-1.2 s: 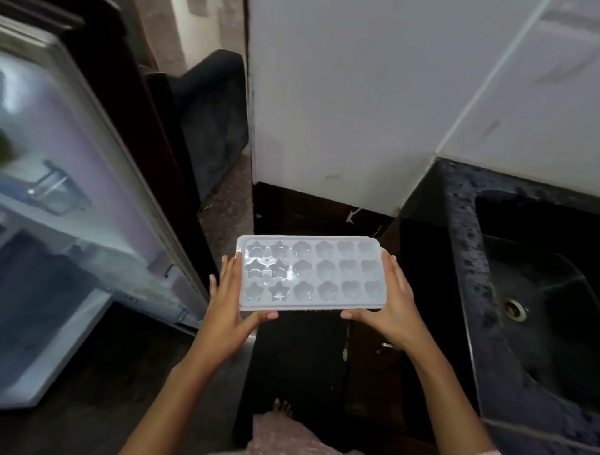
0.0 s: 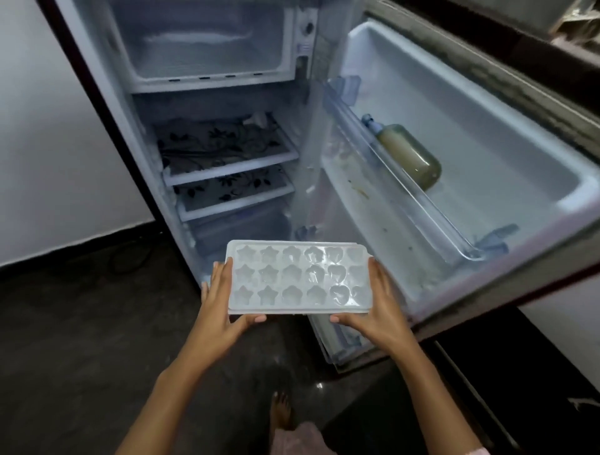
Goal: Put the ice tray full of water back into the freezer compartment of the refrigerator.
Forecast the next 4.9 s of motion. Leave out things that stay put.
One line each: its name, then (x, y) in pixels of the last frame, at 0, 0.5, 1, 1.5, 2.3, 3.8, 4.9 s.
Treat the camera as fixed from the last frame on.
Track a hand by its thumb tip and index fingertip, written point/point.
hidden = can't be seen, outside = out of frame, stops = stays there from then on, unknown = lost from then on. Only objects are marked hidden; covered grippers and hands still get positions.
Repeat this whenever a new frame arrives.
white ice cube tray: (299, 277) (256, 205) (237, 134) (220, 71) (208, 50) (201, 54) (201, 54)
left hand: (269, 314)/(233, 252) (238, 233)/(192, 188) (218, 155)/(178, 118) (204, 81)/(164, 53) (185, 67)/(154, 39) (211, 137)/(182, 114) (320, 288)/(289, 252)
right hand: (323, 319)/(364, 251) (284, 233)/(313, 180) (265, 151)/(286, 115) (248, 91)/(258, 55) (232, 62)/(233, 36) (247, 129)/(257, 120) (367, 291)/(372, 267)

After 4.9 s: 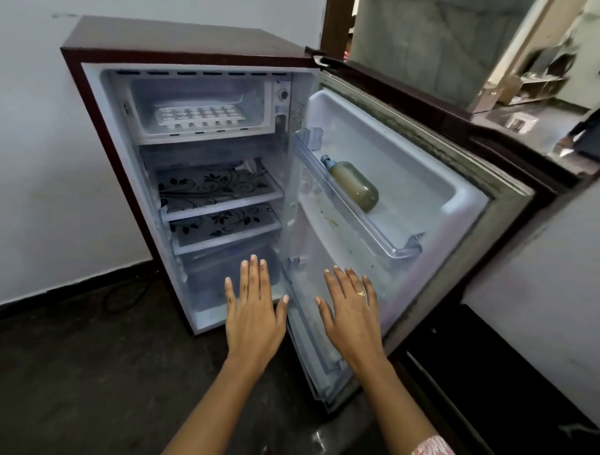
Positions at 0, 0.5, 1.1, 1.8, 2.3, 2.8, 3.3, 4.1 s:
maroon refrigerator door: (375, 230) (375, 230) (411, 241) (342, 239) (281, 220) (234, 182) (224, 165) (216, 157)
left hand: (282, 294)/(258, 265) (378, 337)/(357, 304) (440, 325)/(395, 270) (365, 324)/(292, 276) (249, 295)/(191, 270) (207, 261)/(130, 221) (174, 220)/(109, 195) (166, 203)/(104, 176)
right hand: (322, 296)/(330, 277) (435, 323)/(449, 300) (436, 304)/(494, 265) (379, 328)/(370, 283) (280, 278)/(300, 227) (183, 242)/(194, 190) (144, 208)/(154, 173) (143, 190)/(145, 157)

